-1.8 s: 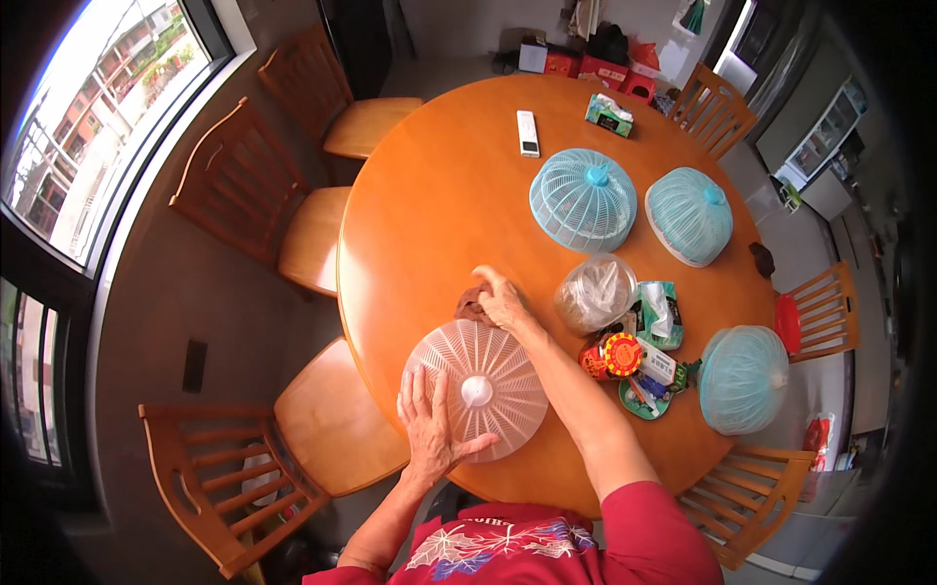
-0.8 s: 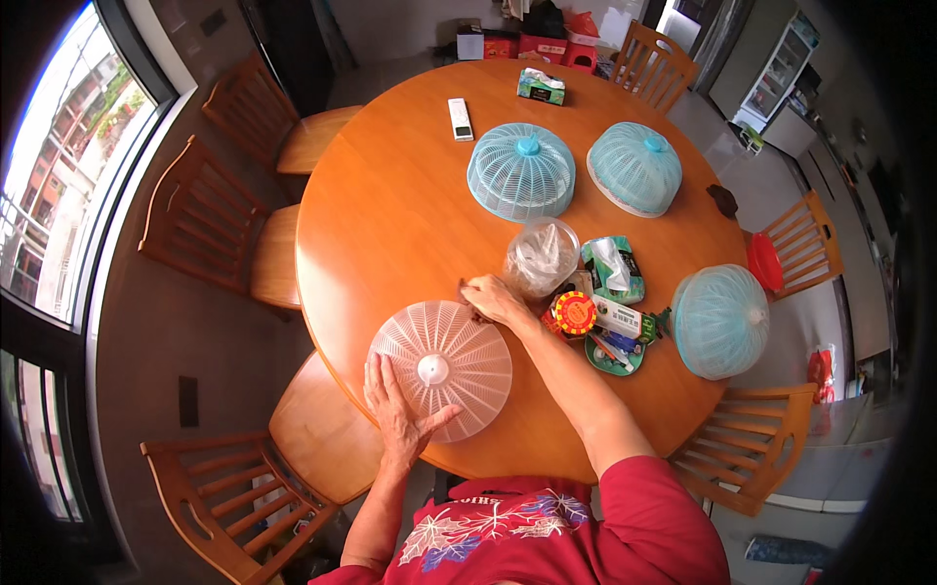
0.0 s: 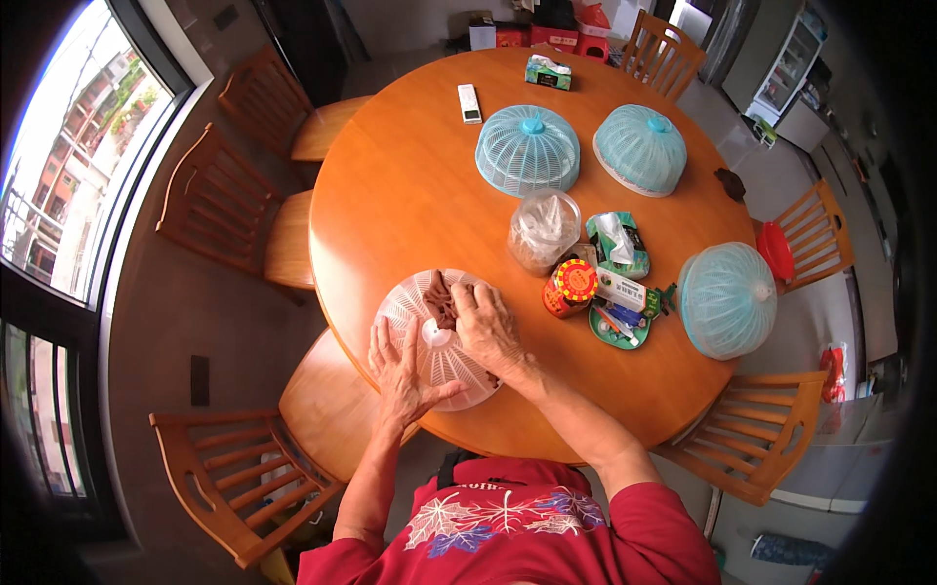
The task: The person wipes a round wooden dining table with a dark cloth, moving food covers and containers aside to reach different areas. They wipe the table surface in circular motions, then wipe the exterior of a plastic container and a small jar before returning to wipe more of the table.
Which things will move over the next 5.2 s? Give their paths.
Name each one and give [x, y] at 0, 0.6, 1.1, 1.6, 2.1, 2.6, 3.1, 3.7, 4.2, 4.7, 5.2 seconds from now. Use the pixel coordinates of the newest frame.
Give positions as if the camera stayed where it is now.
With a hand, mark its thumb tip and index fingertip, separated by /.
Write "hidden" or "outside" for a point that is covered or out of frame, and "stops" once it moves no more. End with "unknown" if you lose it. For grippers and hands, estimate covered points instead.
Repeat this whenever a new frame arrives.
pink mesh food cover: [441, 338] [441, 340] [450, 339] [444, 349] [438, 335] [453, 373] [398, 318] [407, 319] [416, 341] [422, 340] [431, 351]
small reddish-brown cloth: [444, 303] [498, 389] [459, 270] [473, 273] [379, 379] [379, 300] [470, 368] [429, 331] [491, 315] [496, 301] [510, 363]
left hand: [467, 387]/[416, 320] [400, 358]/[359, 328] [388, 350]/[392, 350] [381, 372]/[381, 346] [432, 409]/[408, 353] [454, 420]/[446, 363] [366, 353]/[392, 319] [361, 364]/[382, 327] [359, 381]/[377, 361] stops
right hand: [466, 312]/[461, 287] [518, 392]/[507, 374] [466, 287]/[469, 263] [483, 280]/[479, 258] [414, 397]/[388, 391] [414, 329]/[390, 308] [482, 385]/[474, 380] [420, 401]/[412, 388] [472, 343]/[480, 328] [489, 292]/[495, 282] [491, 400]/[500, 378]

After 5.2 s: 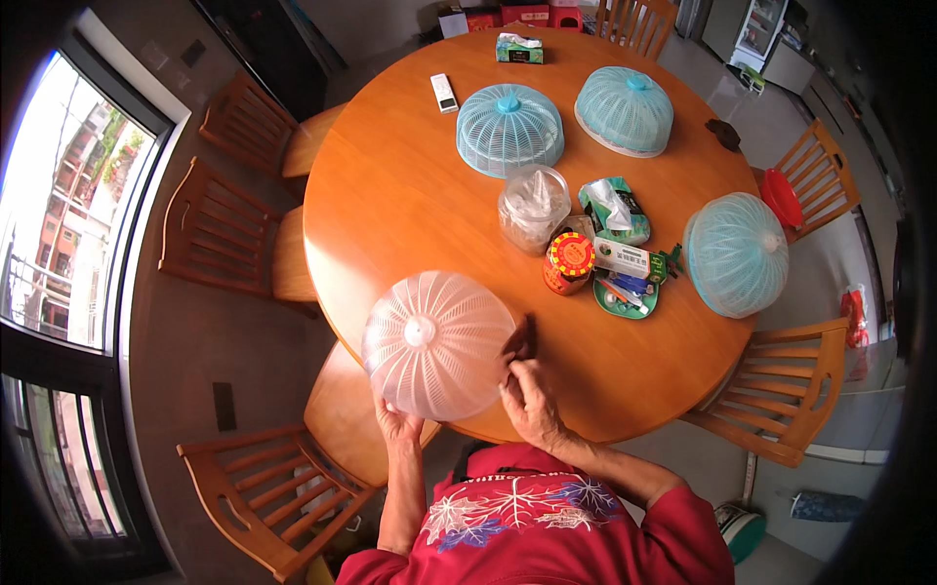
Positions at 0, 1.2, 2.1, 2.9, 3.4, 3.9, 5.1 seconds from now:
pink mesh food cover: [441, 345] [456, 326] [533, 259] [749, 250] [740, 252] stops
small reddish-brown cloth: [517, 348] [561, 361] [550, 355] [644, 372] [652, 369] [535, 355] [397, 295]
left hand: [376, 383]/[393, 365] [450, 329]/[423, 319] [503, 289]/[494, 287] [764, 245]/[767, 233] [708, 269]/[709, 228] [415, 341]/[394, 333] [373, 298]/[357, 280]
right hand: [502, 388]/[508, 365] [546, 397]/[547, 372] [537, 384]/[532, 364] [636, 400]/[635, 381] [641, 394]/[646, 380] [539, 383]/[528, 363] [407, 309]/[389, 295]

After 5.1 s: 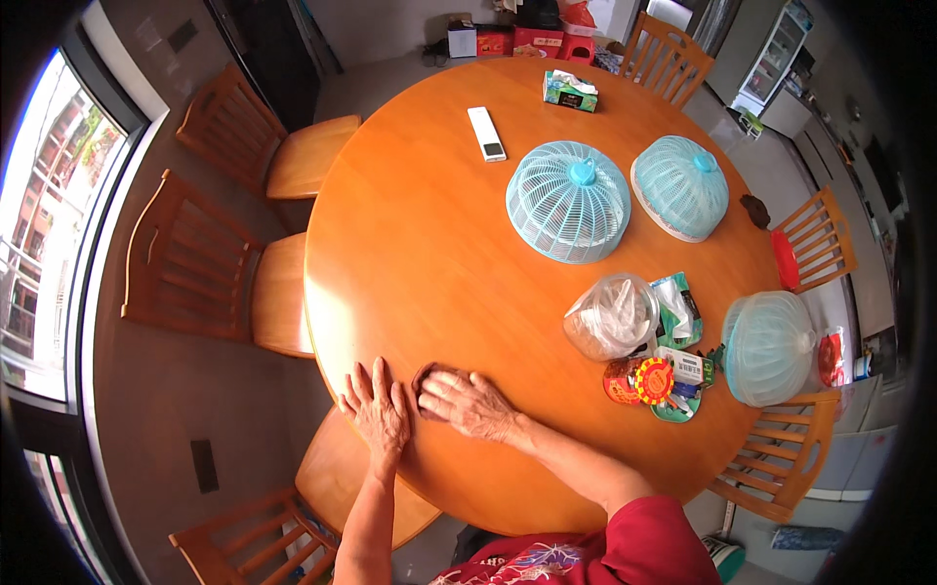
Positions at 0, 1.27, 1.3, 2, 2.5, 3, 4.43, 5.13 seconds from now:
small reddish-brown cloth: [432, 389] [441, 401] [436, 393] [339, 247] [395, 407] [423, 389] [667, 442] [667, 469]
left hand: [397, 386]/[377, 362] [406, 391]/[375, 366] [407, 392]/[375, 367] [421, 398]/[377, 371] [348, 409]/[330, 395] [375, 417]/[344, 414] [512, 455]/[491, 442] [678, 493]/[671, 487]
right hand: [443, 405]/[423, 390] [443, 413]/[430, 398] [435, 401]/[421, 385] [344, 264]/[331, 247] [404, 432]/[378, 428] [427, 416]/[410, 398] [692, 469]/[699, 456] [749, 451]/[742, 448]

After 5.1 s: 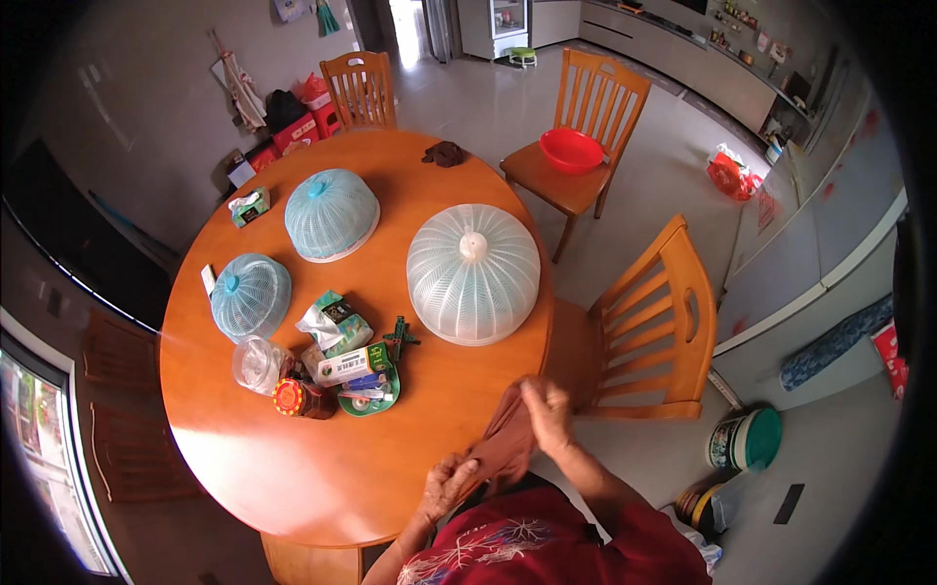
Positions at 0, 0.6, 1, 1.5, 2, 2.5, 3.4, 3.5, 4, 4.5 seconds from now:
small reddish-brown cloth: [505, 436] [525, 408] [593, 297] [486, 255] [509, 238] hidden hidden hidden hidden hidden
large dark brown cloth: [444, 154] [444, 154] [444, 154] [444, 154] [447, 165] [375, 179] [241, 511] [235, 508] [302, 501] [323, 487]
left hand: [469, 467]/[469, 462] [525, 408]/[518, 388] [503, 401]/[499, 390] [482, 389]/[474, 375] [488, 389]/[475, 377] [489, 384]/[478, 372] [220, 512]/[224, 507] [199, 503]/[197, 496] [361, 536]/[336, 518] [295, 520]/[273, 516]
right hand: [529, 384]/[522, 384] [523, 400]/[518, 388] [589, 281]/[573, 269] [471, 231]/[463, 235] [463, 176]/[451, 165] [387, 177]/[374, 170] [227, 449]/[219, 436] [211, 436]/[205, 427] [339, 477]/[319, 452] [316, 499]/[293, 469]

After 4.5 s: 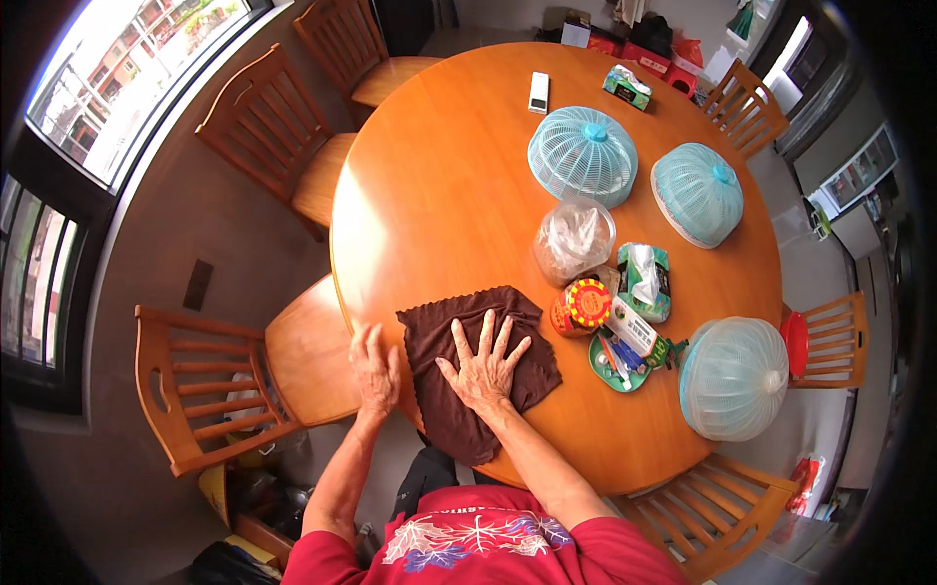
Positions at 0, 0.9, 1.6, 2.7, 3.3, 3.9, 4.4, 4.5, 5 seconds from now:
large dark brown cloth: [477, 370] [476, 195] [431, 348] [378, 206] [385, 298] [434, 168] [489, 200] [490, 216] [373, 167]
left hand: [393, 350]/[380, 327] [389, 314]/[367, 283] [388, 309]/[373, 275] [385, 314]/[355, 280] [346, 297]/[332, 275] [372, 292]/[347, 265] [376, 290]/[351, 261] [376, 289]/[350, 260] [364, 287]/[335, 265]
right hand: [442, 360]/[459, 319] [464, 165]/[483, 143] [409, 383]/[406, 349] [352, 244]/[346, 217] [353, 313]/[344, 293] [431, 154]/[441, 133] [499, 209]/[527, 193] [486, 228]/[518, 212] [349, 187]/[347, 175]

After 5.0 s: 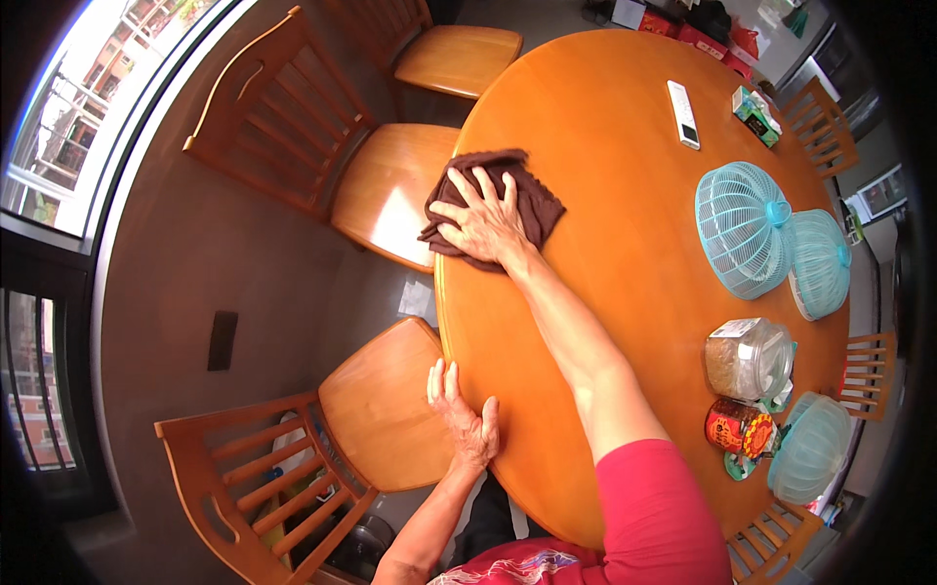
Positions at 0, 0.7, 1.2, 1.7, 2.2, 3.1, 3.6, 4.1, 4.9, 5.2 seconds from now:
large dark brown cloth: [490, 209] [557, 443] [646, 383] [651, 314] [672, 476] [619, 391] [656, 261] [633, 158] [483, 217] [522, 385]
left hand: [497, 396]/[450, 365] [486, 418]/[451, 388] [528, 430]/[512, 402] [524, 426]/[506, 399] [526, 417]/[505, 387] [531, 428]/[515, 402] [532, 444]/[515, 416] [547, 463]/[526, 434] [544, 459]/[514, 425] [538, 458]/[494, 420]
right hand: [446, 232]/[438, 210] [536, 481]/[532, 453] [627, 381]/[647, 351] [631, 323]/[657, 298] [658, 488]/[683, 470] [583, 402]/[602, 371] [629, 242]/[646, 221] [590, 133]/[603, 117] [443, 252]/[427, 233] [514, 436]/[495, 414]

